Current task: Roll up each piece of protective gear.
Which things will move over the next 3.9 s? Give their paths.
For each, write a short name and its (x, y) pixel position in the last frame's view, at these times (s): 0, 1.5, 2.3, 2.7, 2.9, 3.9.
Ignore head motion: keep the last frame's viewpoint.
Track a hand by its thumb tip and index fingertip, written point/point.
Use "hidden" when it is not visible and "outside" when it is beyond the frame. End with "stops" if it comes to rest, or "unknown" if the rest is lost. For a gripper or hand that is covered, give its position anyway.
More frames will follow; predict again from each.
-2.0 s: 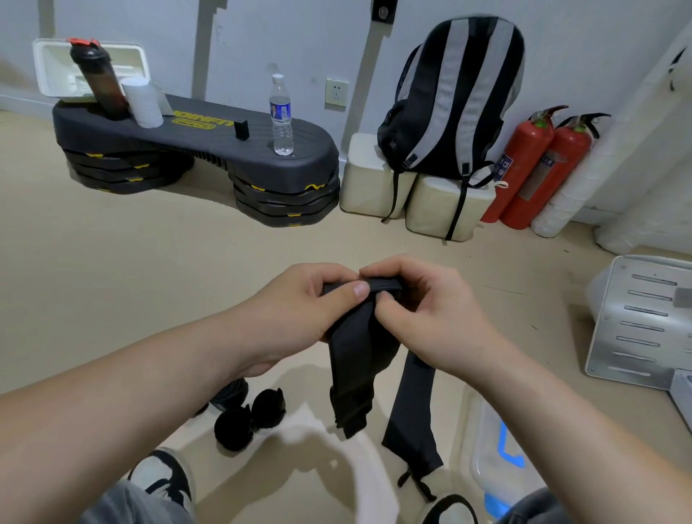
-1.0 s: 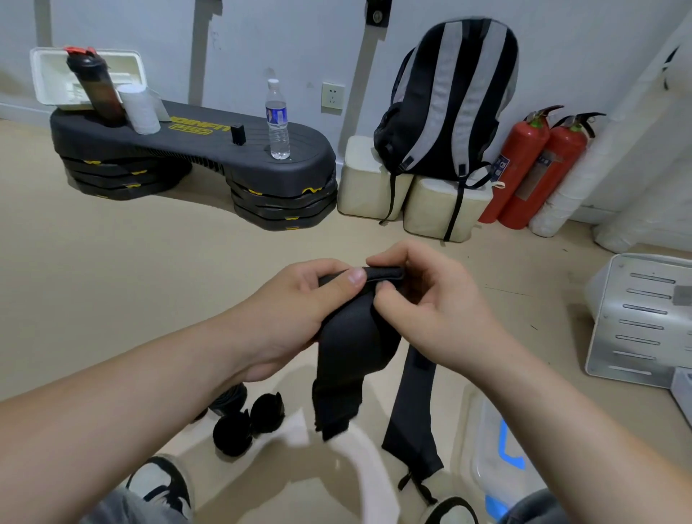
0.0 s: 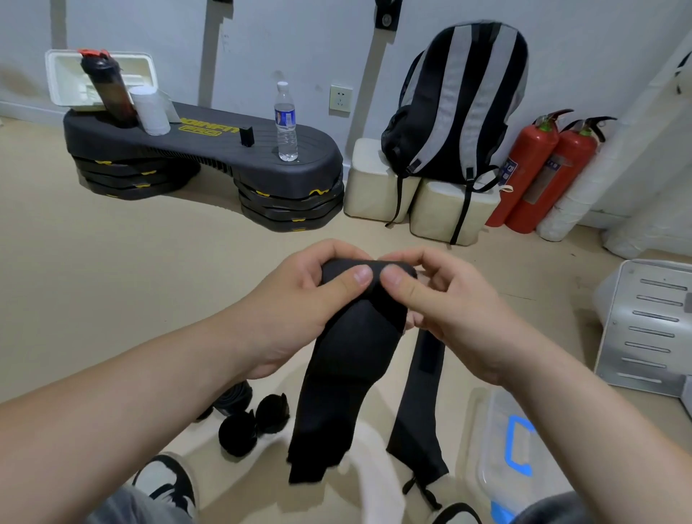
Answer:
black wrist wrap with yellow lettering: (357, 335) (349, 334) (371, 341) (357, 339) (359, 342) (361, 300)
left hand: (368, 274)/(371, 271) (369, 261)/(363, 263) (370, 253)/(369, 273) (370, 267)/(360, 278) (376, 290)/(371, 266) (370, 282)/(366, 251)
right hand: (387, 280)/(378, 273) (377, 266)/(358, 279) (378, 266)/(365, 244) (384, 243)/(352, 266) (393, 236)/(349, 270) (386, 238)/(343, 278)

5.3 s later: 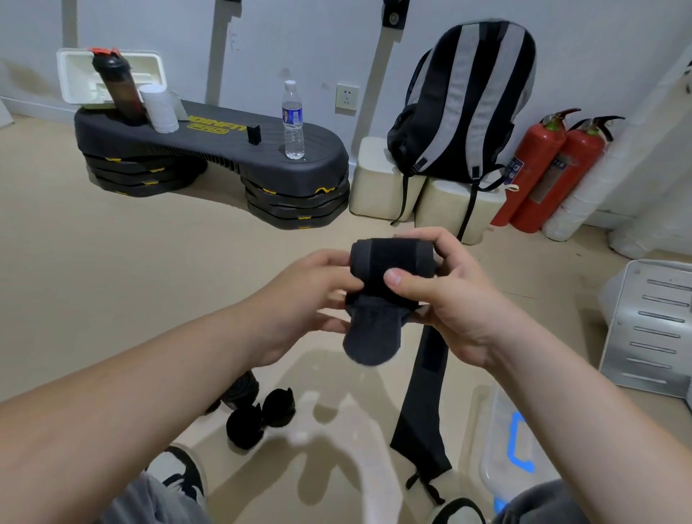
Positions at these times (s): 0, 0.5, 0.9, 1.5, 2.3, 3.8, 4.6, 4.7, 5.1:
black wrist wrap with yellow lettering: (387, 283) (377, 289) (379, 294) (385, 268) (371, 272) (297, 430) (299, 445) (297, 445) (288, 447)
black wrist wrap with yellow lettering: (423, 408) (423, 408) (423, 408) (423, 408) (423, 408) (423, 408) (423, 408) (423, 408) (388, 336)
left hand: (354, 283)/(370, 272) (358, 231)/(376, 263) (377, 238)/(375, 271) (369, 240)/(390, 265) (383, 261)/(357, 250) (298, 446)/(292, 414) (282, 449)/(289, 428) (290, 456)/(289, 434) (347, 439)/(348, 430)
right hand: (386, 280)/(393, 245) (372, 284)/(372, 235) (389, 227)/(357, 261) (370, 284)/(384, 238) (382, 240)/(345, 289) (351, 407)/(359, 414) (386, 426)/(389, 429) (390, 429)/(395, 425) (381, 450)/(373, 444)

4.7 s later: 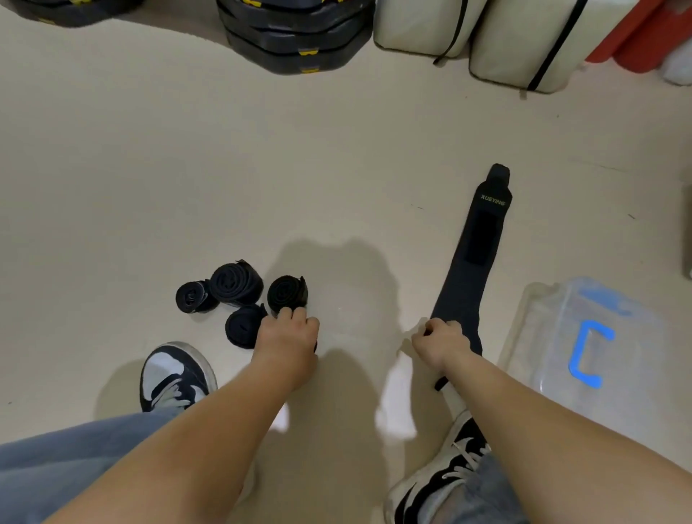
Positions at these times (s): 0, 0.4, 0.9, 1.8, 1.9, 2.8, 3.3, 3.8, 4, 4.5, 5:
black wrist wrap with yellow lettering: (470, 270) (453, 286) (439, 304) (453, 337) (453, 335) (386, 205) (368, 127) (439, 175) (447, 153) (392, 105) (434, 137)
left hand: (303, 361)/(302, 338) (370, 344)/(371, 333) (397, 348)/(388, 331) (446, 337)/(467, 323) (446, 342)/(456, 335) (358, 5)/(396, 51) outside outside/(463, 45) (442, 21)/(453, 63) outside outside
right hand: (422, 334)/(426, 328) (410, 356)/(400, 347) (435, 365)/(430, 358) (479, 284)/(452, 297) (485, 269)/(459, 280) outside/(346, 77) (347, 144)/(345, 85) (466, 65)/(429, 25) (468, 58)/(429, 41) (414, 21)/(374, 62) (480, 60)/(422, 19)

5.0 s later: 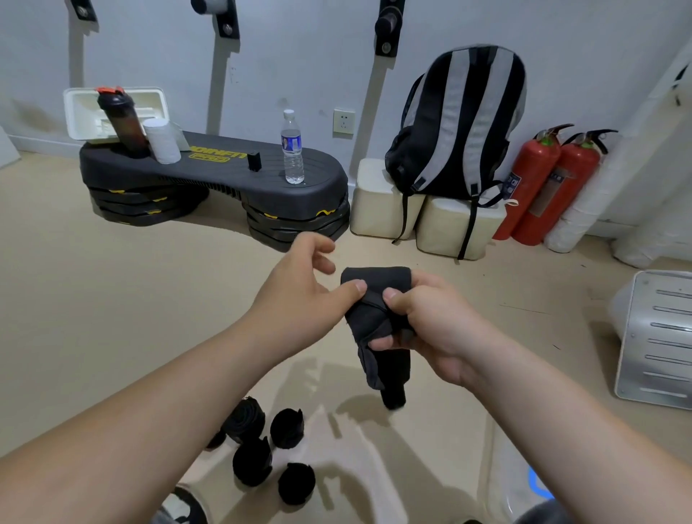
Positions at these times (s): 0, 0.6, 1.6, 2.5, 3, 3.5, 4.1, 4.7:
black wrist wrap with yellow lettering: (377, 319) (362, 341) (366, 334) (375, 338) (375, 348) (364, 340) (368, 345) (366, 335)
left hand: (358, 278)/(340, 250) (343, 281)/(371, 276) (347, 261)/(363, 257) (369, 281)/(360, 274) (371, 279)/(385, 273) (357, 291)/(356, 286) (360, 283)/(375, 282) (365, 273)/(378, 273)
right hand: (386, 297)/(363, 287) (392, 281)/(373, 299) (377, 288)/(372, 278) (377, 275)/(372, 287) (378, 288)/(375, 286) (370, 268)/(361, 279) (381, 282)/(363, 261) (378, 272)/(369, 266)

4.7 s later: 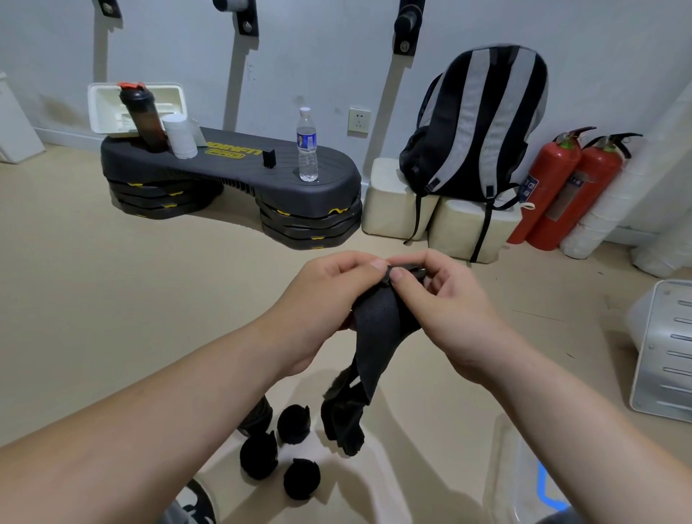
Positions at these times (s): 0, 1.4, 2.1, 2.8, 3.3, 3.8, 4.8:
black wrist wrap with yellow lettering: (378, 335) (385, 332) (388, 338) (389, 344) (392, 304) (385, 337) (389, 334)
left hand: (380, 273)/(393, 273) (375, 264)/(401, 258) (388, 273)/(394, 276) (391, 257)/(402, 249) (384, 260)/(390, 243) (377, 237)/(391, 259) (365, 235)/(385, 265)
right hand: (392, 272)/(384, 266) (387, 266)/(378, 264) (389, 285)/(395, 265) (393, 265)/(398, 258) (405, 237)/(376, 254) (394, 290)/(389, 250) (395, 259)/(378, 257)

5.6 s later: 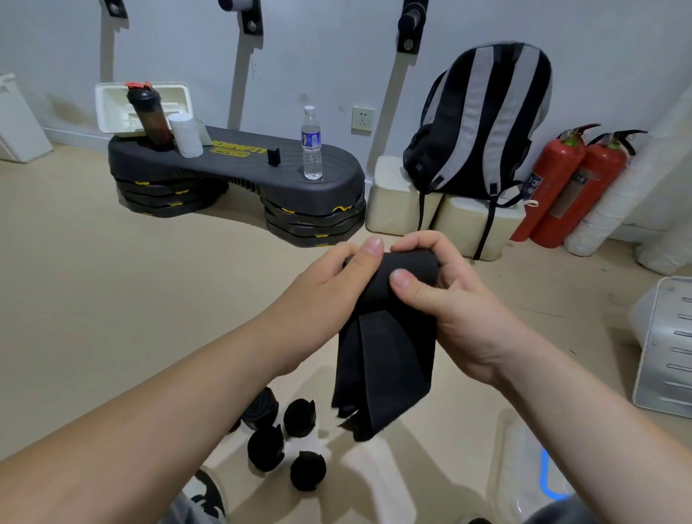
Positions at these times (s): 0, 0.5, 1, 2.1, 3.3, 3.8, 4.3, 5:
black wrist wrap with yellow lettering: (387, 324) (393, 311) (390, 333) (391, 317) (383, 300) (383, 278) (390, 285) (420, 342)
left hand: (384, 236)/(392, 265) (377, 228)/(384, 251) (409, 290)/(402, 258) (379, 259)/(387, 265) (365, 238)/(394, 271) (394, 280)/(370, 243) (402, 316)/(381, 249) (415, 384)/(427, 316)
right hand: (391, 282)/(395, 256) (400, 243)/(369, 255) (417, 232)/(356, 273) (396, 252)/(361, 273) (383, 315)/(386, 263) (396, 244)/(352, 265) (382, 285)/(376, 275) (414, 331)/(389, 339)

